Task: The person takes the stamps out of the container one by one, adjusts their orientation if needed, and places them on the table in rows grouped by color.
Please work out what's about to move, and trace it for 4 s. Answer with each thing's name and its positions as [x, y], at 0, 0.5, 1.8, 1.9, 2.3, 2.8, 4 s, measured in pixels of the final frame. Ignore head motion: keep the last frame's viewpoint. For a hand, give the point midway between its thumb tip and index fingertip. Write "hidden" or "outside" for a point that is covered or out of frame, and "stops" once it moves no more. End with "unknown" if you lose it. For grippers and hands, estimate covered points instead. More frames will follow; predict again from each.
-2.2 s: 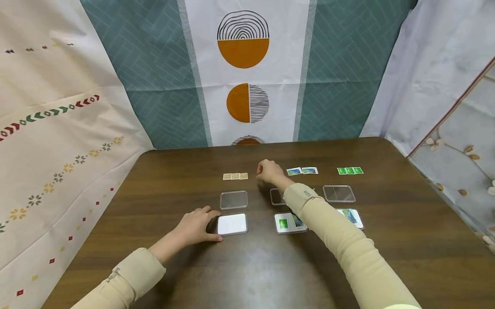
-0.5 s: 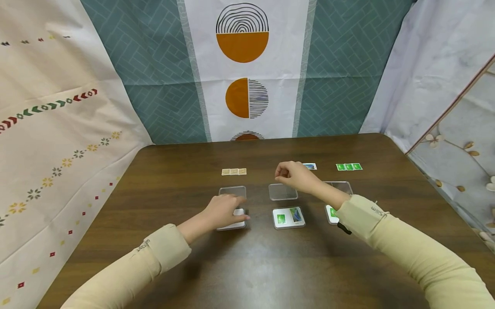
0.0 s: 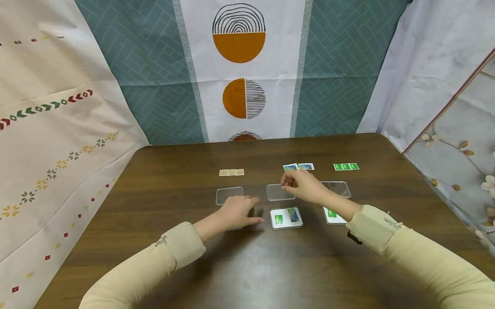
left hand: [259, 213] [271, 215] [272, 221] stops
right hand: [281, 189] [285, 196] [281, 217] [280, 217] stops

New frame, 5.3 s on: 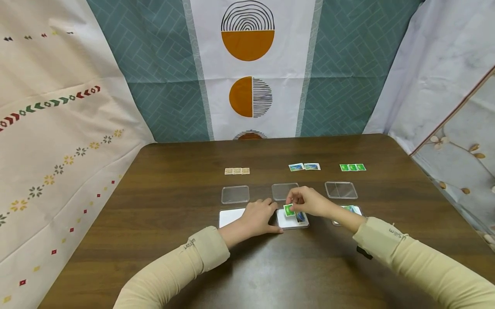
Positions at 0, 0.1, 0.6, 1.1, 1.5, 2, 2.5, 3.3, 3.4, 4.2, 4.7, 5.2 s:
green postage stamp: [289, 210] [290, 209] [295, 200] [302, 187] [309, 179] [318, 171] [320, 170] [329, 160] [331, 158] [334, 166] stops
right hand: [287, 208] [287, 207] [293, 198] [301, 186] [308, 177] [316, 169] [319, 168] [328, 159] [329, 156] [332, 163] [335, 166] [335, 166]

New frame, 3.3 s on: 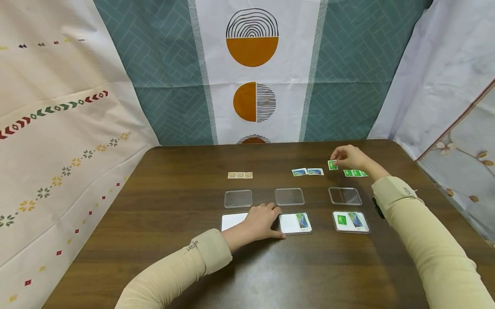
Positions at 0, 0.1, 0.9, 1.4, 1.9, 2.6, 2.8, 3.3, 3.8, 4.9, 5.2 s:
green postage stamp: [333, 165] [335, 163] [338, 170] stops
right hand: [331, 163] [333, 161] [336, 168] [339, 171] [339, 171] [339, 171] [339, 171] [340, 170] [340, 170] [336, 174] [332, 177]

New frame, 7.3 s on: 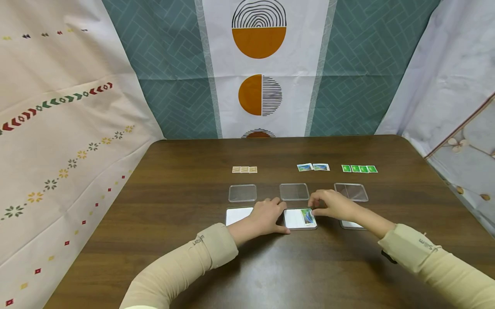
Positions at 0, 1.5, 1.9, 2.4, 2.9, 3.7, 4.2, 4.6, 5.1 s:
blue landscape postage stamp: [307, 216] [308, 216] [308, 215] [307, 215] [307, 214] [310, 207] [312, 200] [311, 194] [305, 177]
right hand: [310, 212] [305, 216] [306, 215] [305, 214] [305, 211] [305, 201] [307, 194] [304, 189] [299, 174]

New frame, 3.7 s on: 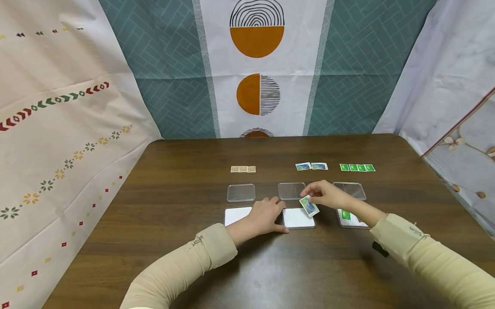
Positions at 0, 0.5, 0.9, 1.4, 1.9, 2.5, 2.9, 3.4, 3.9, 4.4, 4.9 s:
blue landscape postage stamp: [309, 206] [311, 200] [310, 193] [303, 176] [292, 170] [289, 170] stops
right hand: [304, 200] [305, 194] [302, 188] [298, 173] [286, 167] [283, 166] [281, 165] stops

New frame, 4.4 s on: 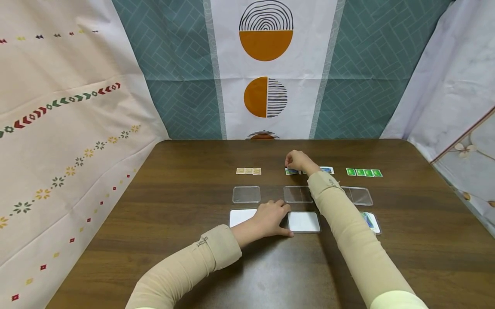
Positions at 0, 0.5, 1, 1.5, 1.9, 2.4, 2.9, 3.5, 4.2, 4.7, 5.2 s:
left hand: [289, 225] [289, 225] [289, 224] [289, 224] [290, 223] [290, 223] [292, 220] [299, 217] [326, 216] [343, 216] [349, 218]
right hand: [286, 167] [287, 165] [289, 165] [295, 165] [302, 167] [314, 168] [331, 176] [352, 192] [370, 210] [374, 222] [373, 224]

